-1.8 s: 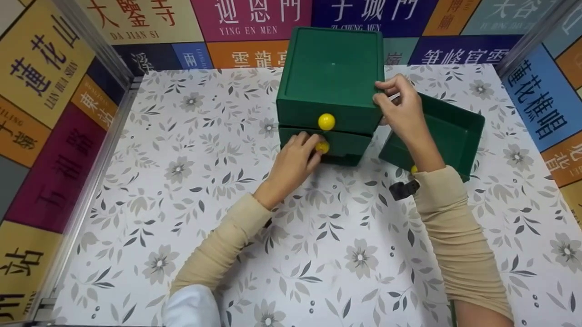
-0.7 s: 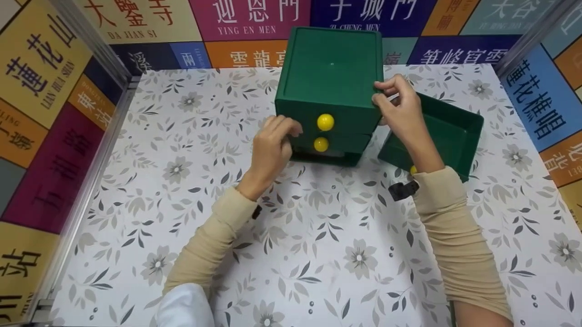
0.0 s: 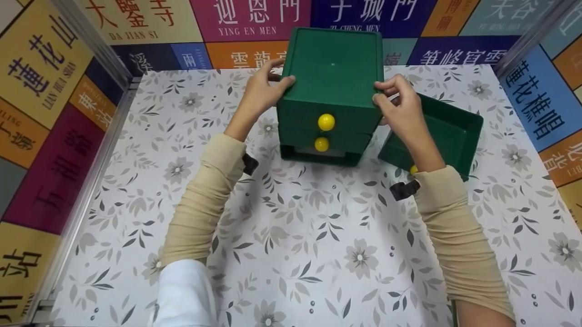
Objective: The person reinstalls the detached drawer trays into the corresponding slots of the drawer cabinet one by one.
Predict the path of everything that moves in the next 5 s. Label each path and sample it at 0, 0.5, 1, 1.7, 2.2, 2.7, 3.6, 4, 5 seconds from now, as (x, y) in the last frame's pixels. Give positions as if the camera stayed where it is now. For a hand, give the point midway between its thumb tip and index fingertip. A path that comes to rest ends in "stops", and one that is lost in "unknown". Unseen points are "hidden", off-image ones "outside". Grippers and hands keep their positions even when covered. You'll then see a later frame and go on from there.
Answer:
green drawer cabinet: (330, 91) (330, 91) (324, 92) (312, 92) stops
green drawer with yellow knob: (437, 138) (437, 138) (437, 138) (437, 138) (437, 138) (437, 138) (432, 141) (428, 147) (400, 181)
left hand: (294, 65) (294, 66) (287, 69) (273, 76) stops
right hand: (381, 88) (380, 89) (375, 85) (367, 73) (410, 74) (489, 128) (477, 153) (477, 155) (455, 185)

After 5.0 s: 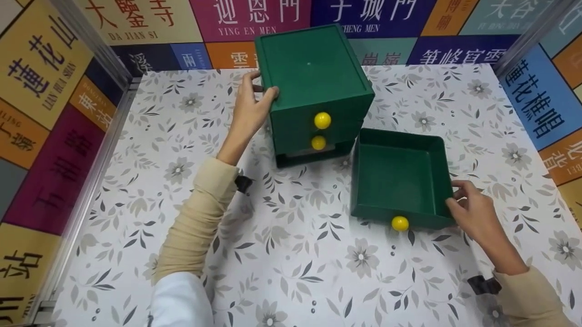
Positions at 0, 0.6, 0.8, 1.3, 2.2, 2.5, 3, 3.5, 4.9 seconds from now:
green drawer with yellow knob: (401, 180) (398, 192) (392, 193) (365, 189) (330, 192) (327, 191) (325, 185) (323, 178) (320, 173)
right hand: (456, 184) (451, 196) (443, 196) (415, 192) (379, 190) (376, 186) (372, 172) (368, 158) (361, 147)

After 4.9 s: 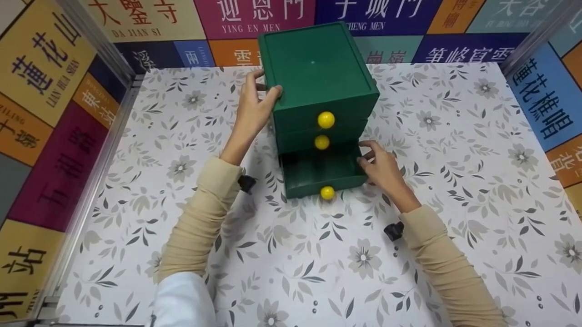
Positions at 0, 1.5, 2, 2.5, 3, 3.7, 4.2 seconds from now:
green drawer with yellow knob: (323, 174) (321, 167) (320, 162) (321, 161) (320, 161) (318, 156) (319, 154)
right hand: (365, 147) (340, 166) (337, 155) (338, 164) (330, 168) (327, 159) (326, 155)

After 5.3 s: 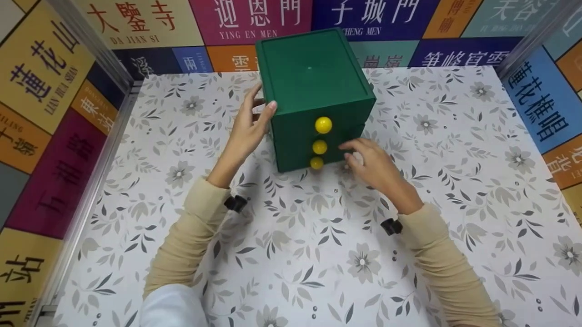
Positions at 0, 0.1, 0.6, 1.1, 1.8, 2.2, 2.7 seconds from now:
green drawer cabinet: (315, 96) (315, 96) (316, 96) (314, 96) (324, 94) (329, 91) (335, 86)
left hand: (275, 90) (276, 95) (284, 112) (282, 112) (286, 102) (292, 97) (298, 90)
right hand: (350, 148) (367, 137) (378, 94) (375, 94) (382, 97) (387, 95) (392, 87)

